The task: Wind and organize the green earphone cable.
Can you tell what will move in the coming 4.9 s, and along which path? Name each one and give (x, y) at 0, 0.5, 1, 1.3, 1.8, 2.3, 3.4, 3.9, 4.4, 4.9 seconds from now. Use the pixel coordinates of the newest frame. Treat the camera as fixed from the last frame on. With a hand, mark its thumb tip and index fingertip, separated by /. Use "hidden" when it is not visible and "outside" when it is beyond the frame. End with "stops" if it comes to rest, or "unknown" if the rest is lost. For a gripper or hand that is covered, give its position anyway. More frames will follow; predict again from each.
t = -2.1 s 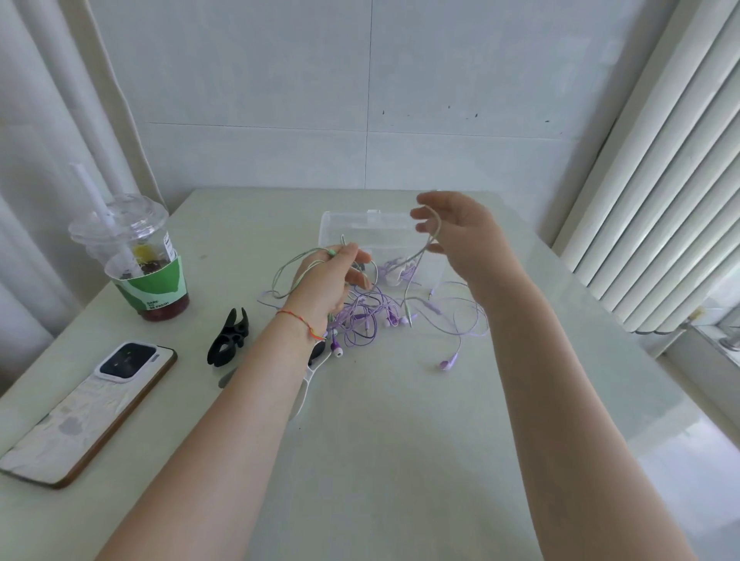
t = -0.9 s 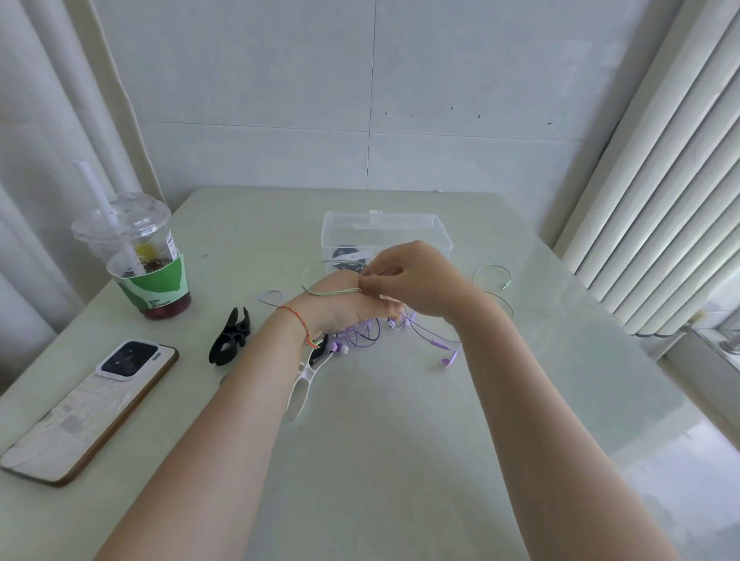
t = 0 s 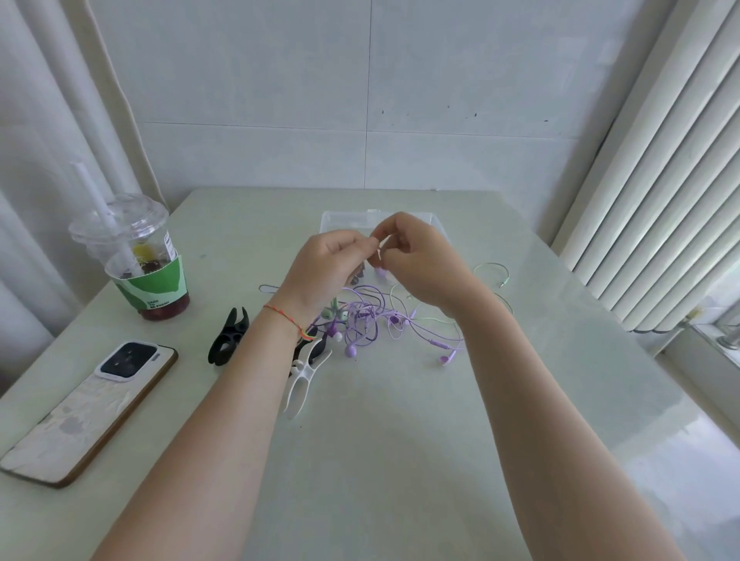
green earphone cable: (368, 266) (388, 255) (396, 268) (389, 271) (389, 267) (392, 268) (392, 281) (389, 280) (380, 260) (377, 246)
left hand: (372, 242)/(375, 266) (369, 289)/(372, 281) (354, 289)/(373, 265) (381, 311)/(381, 264) (382, 309)/(389, 279) (388, 295)/(378, 285) (365, 302)/(379, 300) (359, 298)/(360, 302) (362, 250)/(378, 238) (368, 241)/(372, 264)
right hand: (390, 256)/(372, 245) (424, 221)/(418, 225) (430, 229)/(420, 233) (417, 220)/(412, 226) (413, 211)/(410, 217) (416, 212)/(412, 217) (412, 233)/(407, 240) (403, 240)/(399, 247) (401, 204)/(395, 208) (394, 236)/(388, 238)

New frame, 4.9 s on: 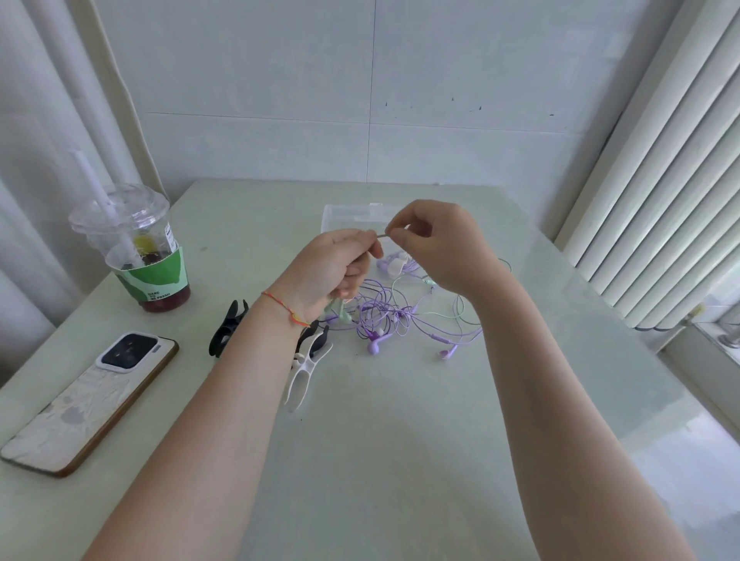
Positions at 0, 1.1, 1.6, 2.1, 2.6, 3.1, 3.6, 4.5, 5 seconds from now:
green earphone cable: (379, 239) (374, 245) (356, 252) (361, 262) (380, 275) (366, 242) (362, 270) (360, 231) (356, 247)
left hand: (371, 234)/(375, 257) (369, 219)/(388, 205) (359, 227)/(372, 212) (362, 248)/(377, 243) (389, 252)/(404, 268) (358, 218)/(379, 209) (369, 248)/(382, 255) (361, 220)/(380, 205) (356, 229)/(368, 218)
right hand: (397, 229)/(391, 231) (391, 249)/(394, 268) (369, 268)/(369, 282) (387, 245)/(384, 259) (397, 216)/(401, 222) (375, 261)/(385, 283) (379, 259)/(381, 272) (384, 244)/(381, 265) (367, 266)/(370, 282)

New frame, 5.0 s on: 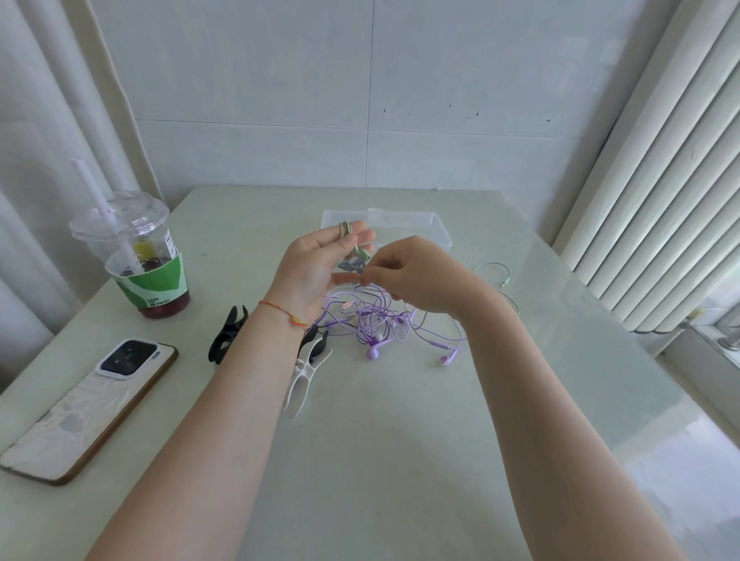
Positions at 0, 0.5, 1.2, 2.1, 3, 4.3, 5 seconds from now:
green earphone cable: (355, 253) (377, 270) (379, 274) (368, 246) (385, 281) (368, 243) (360, 264)
left hand: (355, 235)/(366, 224) (374, 264)/(395, 258) (384, 246)/(400, 260) (362, 244)/(377, 226) (386, 261)/(403, 272) (362, 228)/(379, 220) (357, 244)/(368, 249)
right hand: (366, 272)/(369, 288) (389, 242)/(385, 255) (399, 234)/(394, 245) (368, 275)/(381, 293) (410, 230)/(410, 236) (381, 266)/(391, 289) (392, 268)/(389, 281)

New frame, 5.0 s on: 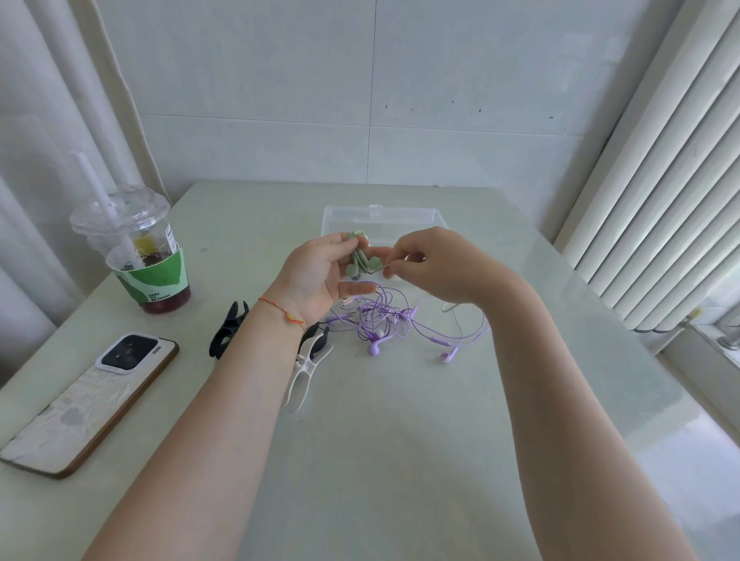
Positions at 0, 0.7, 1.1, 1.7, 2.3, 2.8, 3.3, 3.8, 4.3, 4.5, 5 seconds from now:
green earphone cable: (362, 260) (377, 269) (382, 272) (372, 240) (376, 265) (381, 275) (367, 240) (378, 265) (371, 254) (366, 237) (372, 261)
left hand: (359, 240)/(370, 245) (382, 252)/(404, 260) (391, 252)/(415, 266) (367, 230)/(386, 213) (376, 257)/(392, 251) (389, 249)/(407, 260) (360, 227)/(378, 215) (385, 255)/(397, 257) (374, 227)/(396, 238) (357, 218)/(378, 210) (375, 253)/(386, 250)
right hand: (394, 264)/(390, 277) (393, 254)/(391, 268) (404, 229)/(401, 235) (383, 267)/(396, 291) (397, 248)/(393, 261) (400, 232)/(396, 238) (377, 267)/(394, 292) (385, 258)/(390, 272) (404, 235)/(391, 242) (391, 258)/(380, 273) (390, 253)/(387, 265)

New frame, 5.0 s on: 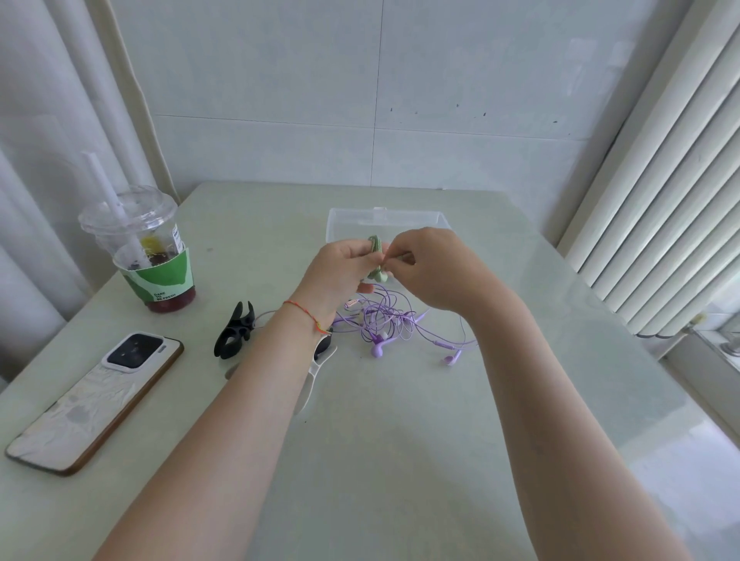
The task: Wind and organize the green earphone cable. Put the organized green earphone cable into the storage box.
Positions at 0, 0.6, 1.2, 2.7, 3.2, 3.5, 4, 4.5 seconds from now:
green earphone cable: (377, 263) (379, 278) (305, 293) (347, 340) (344, 334) (336, 340) (354, 340) (359, 341)
black clip: (324, 344) (324, 344) (284, 380) (393, 357) (375, 352) (352, 359) (395, 335) (399, 338)
white clip: (313, 370) (313, 370) (291, 402) (403, 506) stops
left hand: (381, 255)/(391, 252) (390, 257)/(405, 267) (301, 280)/(318, 287) (349, 318)/(368, 327) (350, 319)/(366, 325) (338, 320)/(352, 321) (350, 317)/(356, 331) (360, 321)/(372, 330)
right hand: (395, 255)/(392, 267) (393, 242)/(387, 241) (291, 366)/(297, 355) (363, 368)/(393, 368) (345, 356)/(388, 348) (338, 363)/(353, 338) (395, 319)/(370, 330) (394, 316)/(376, 337)

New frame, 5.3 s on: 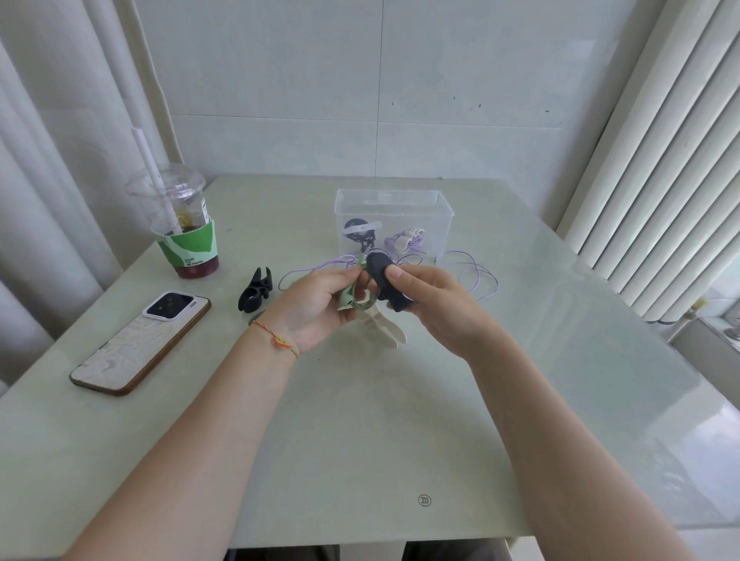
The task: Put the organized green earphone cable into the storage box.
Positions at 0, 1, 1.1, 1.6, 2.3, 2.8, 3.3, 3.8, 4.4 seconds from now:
green earphone cable: (356, 291) (365, 295) (361, 287) (350, 276) (353, 281) (358, 279) (357, 275) (358, 275) (371, 274)
left hand: (363, 269)/(373, 275) (362, 279)/(352, 297) (355, 272)/(354, 291) (352, 266)/(357, 276) (356, 274)/(362, 285) (359, 277)/(373, 283) (353, 273)/(355, 254) (353, 269)/(370, 277) (370, 251)/(362, 293)
right hand: (388, 270)/(371, 292) (389, 277)/(374, 296) (395, 268)/(375, 284) (367, 287)/(382, 304) (366, 291)/(377, 301) (367, 288)/(383, 301) (368, 284)/(385, 299) (367, 282)/(375, 295) (362, 289)/(384, 303)

